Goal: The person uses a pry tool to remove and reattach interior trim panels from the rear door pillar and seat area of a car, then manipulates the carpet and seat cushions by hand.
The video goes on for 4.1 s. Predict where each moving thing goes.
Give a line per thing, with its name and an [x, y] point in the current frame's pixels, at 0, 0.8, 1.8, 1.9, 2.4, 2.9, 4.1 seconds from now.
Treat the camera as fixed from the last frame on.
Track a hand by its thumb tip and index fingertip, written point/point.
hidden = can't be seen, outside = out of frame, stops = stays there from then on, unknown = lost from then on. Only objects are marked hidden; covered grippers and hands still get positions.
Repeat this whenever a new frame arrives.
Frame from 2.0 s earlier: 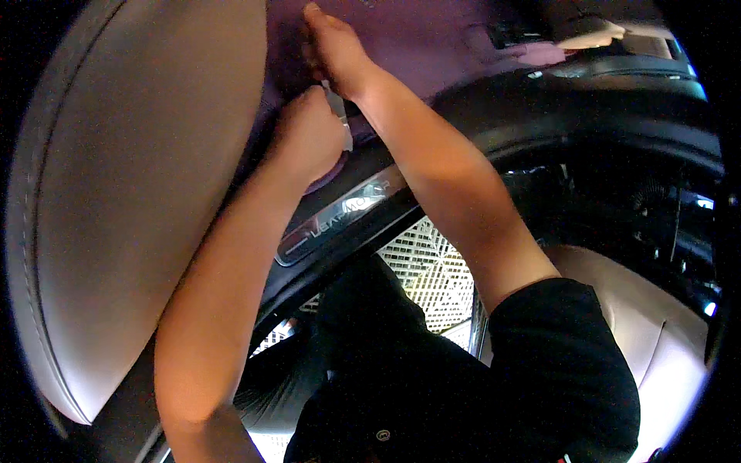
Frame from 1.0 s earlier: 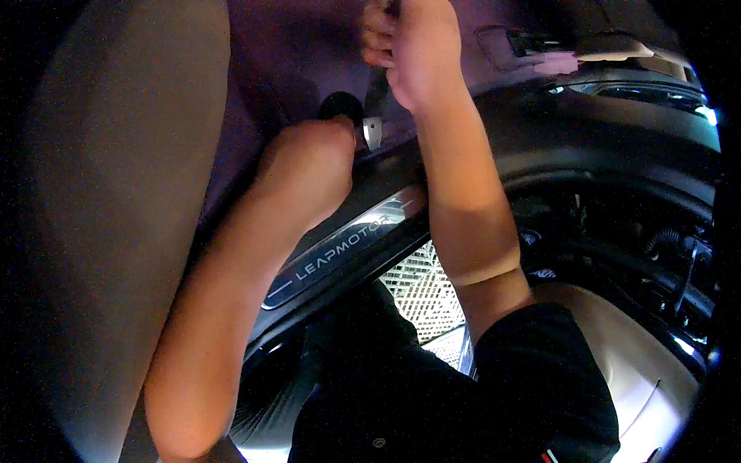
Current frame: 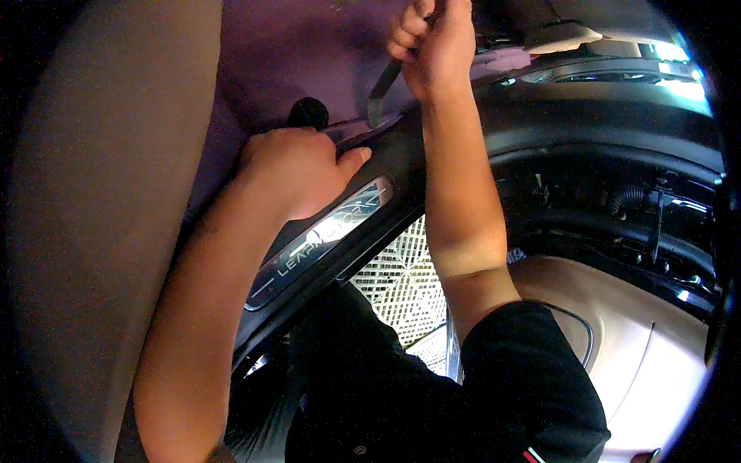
flat metal pry tool: [388, 76] [373, 89] [393, 79] [398, 73] [401, 76] [379, 80] [369, 112]
left hand: [350, 153]/[311, 168] [342, 146]/[308, 166] [342, 144]/[312, 163] [343, 144]/[313, 161] [342, 143]/[314, 160] [340, 146]/[312, 162] [402, 184]/[375, 154]
right hand: outside/[428, 10] outside/[387, 27] outside/[417, 27] outside/[448, 22] outside/[421, 23] outside/[359, 22] [336, 25]/[344, 4]

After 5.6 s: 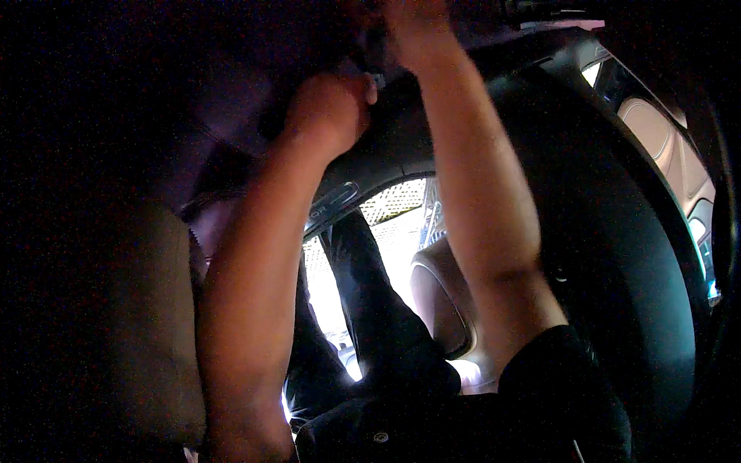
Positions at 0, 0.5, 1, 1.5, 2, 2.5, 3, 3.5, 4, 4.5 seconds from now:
flat metal pry tool: [373, 52] [376, 40] [380, 29] [383, 19] [373, 25] [366, 26] [423, 22] [415, 23] [409, 27] [393, 30]
left hand: [357, 102]/[364, 90] [355, 75]/[355, 64] [363, 67]/[361, 56] [369, 67]/[369, 56] [361, 73]/[362, 63] [352, 78]/[354, 70] [371, 76]/[372, 66] [376, 79]/[376, 76] [365, 82]/[374, 71] [361, 84]/[368, 74]
right hand: outside outside [510, 33]/[476, 31] outside outside outside unknown

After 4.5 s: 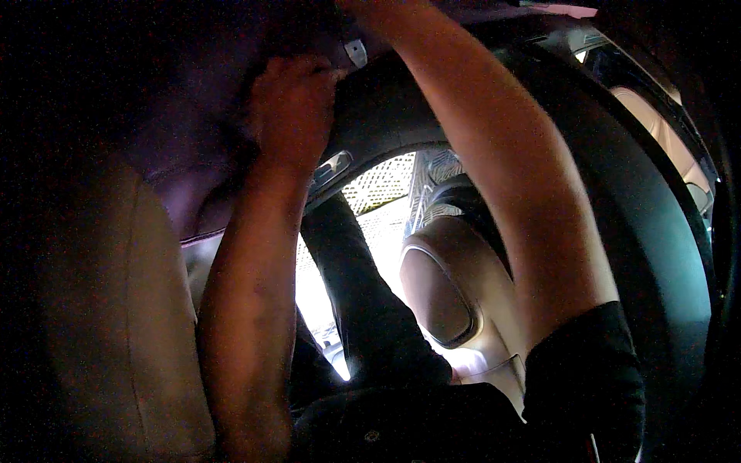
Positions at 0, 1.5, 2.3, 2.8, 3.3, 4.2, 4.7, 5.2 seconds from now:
flat metal pry tool: [350, 32] [316, 27] [337, 4] outside outside outside outside outside
left hand: [328, 82]/[334, 72] [326, 51]/[318, 51] outside outside outside outside outside outside

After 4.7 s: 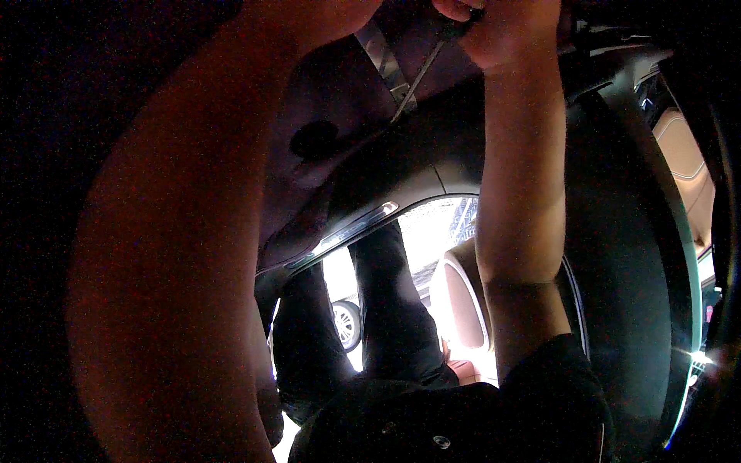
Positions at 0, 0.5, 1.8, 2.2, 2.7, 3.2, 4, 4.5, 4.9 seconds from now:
flat metal pry tool: [379, 52] [374, 59] [370, 50] [377, 48] [383, 59] [420, 115] [142, 125] stops
dark-handled screwdriver: [440, 44] [411, 54] [434, 38] [460, 25] hidden hidden hidden outside outside

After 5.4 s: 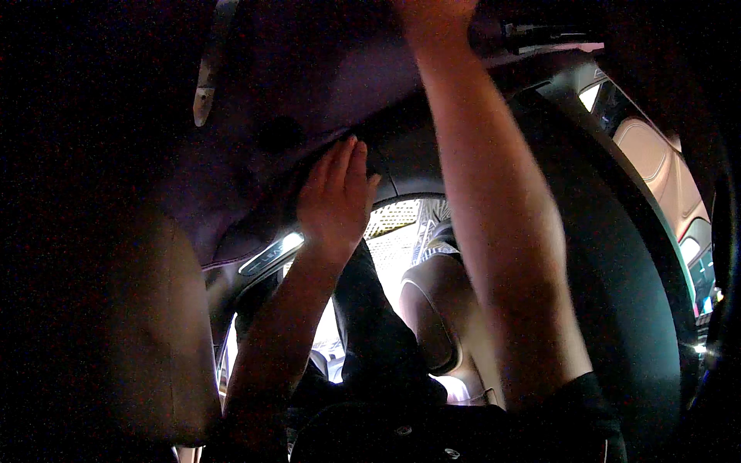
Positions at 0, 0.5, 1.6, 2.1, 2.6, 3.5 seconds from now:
flat metal pry tool: hidden hidden hidden hidden [415, 64] [397, 87]
left hand: [372, 183]/[358, 146] [366, 193]/[352, 159] [375, 174]/[351, 154] [383, 155]/[366, 141] [347, 76]/[350, 59] [395, 75]/[386, 58]
right hand: outside [395, 50]/[403, 45] outside [558, 13]/outside outside outside

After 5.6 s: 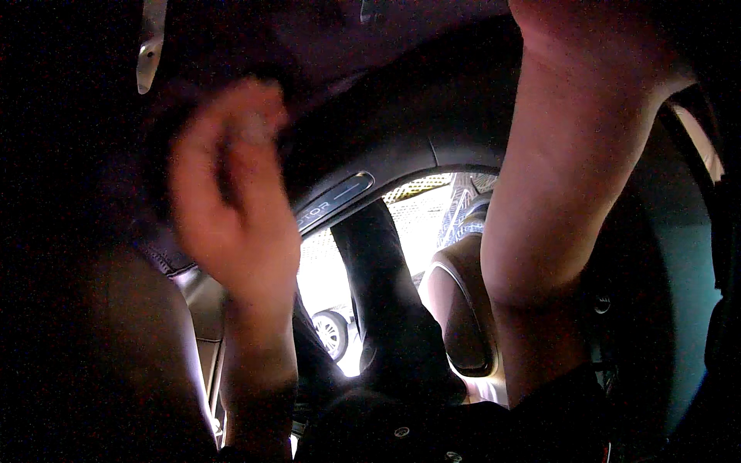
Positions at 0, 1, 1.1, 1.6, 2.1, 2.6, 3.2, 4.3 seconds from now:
flat metal pry tool: hidden [258, 80] [261, 59] [278, 43] [287, 35] [292, 34] [303, 32] hidden
left hand: [245, 125]/[242, 94] [274, 84]/[259, 72] [266, 78]/[255, 69] [269, 20]/outside [272, 7]/outside [306, 66]/[292, 58] [307, 33]/[301, 13] [261, 132]/[259, 110]

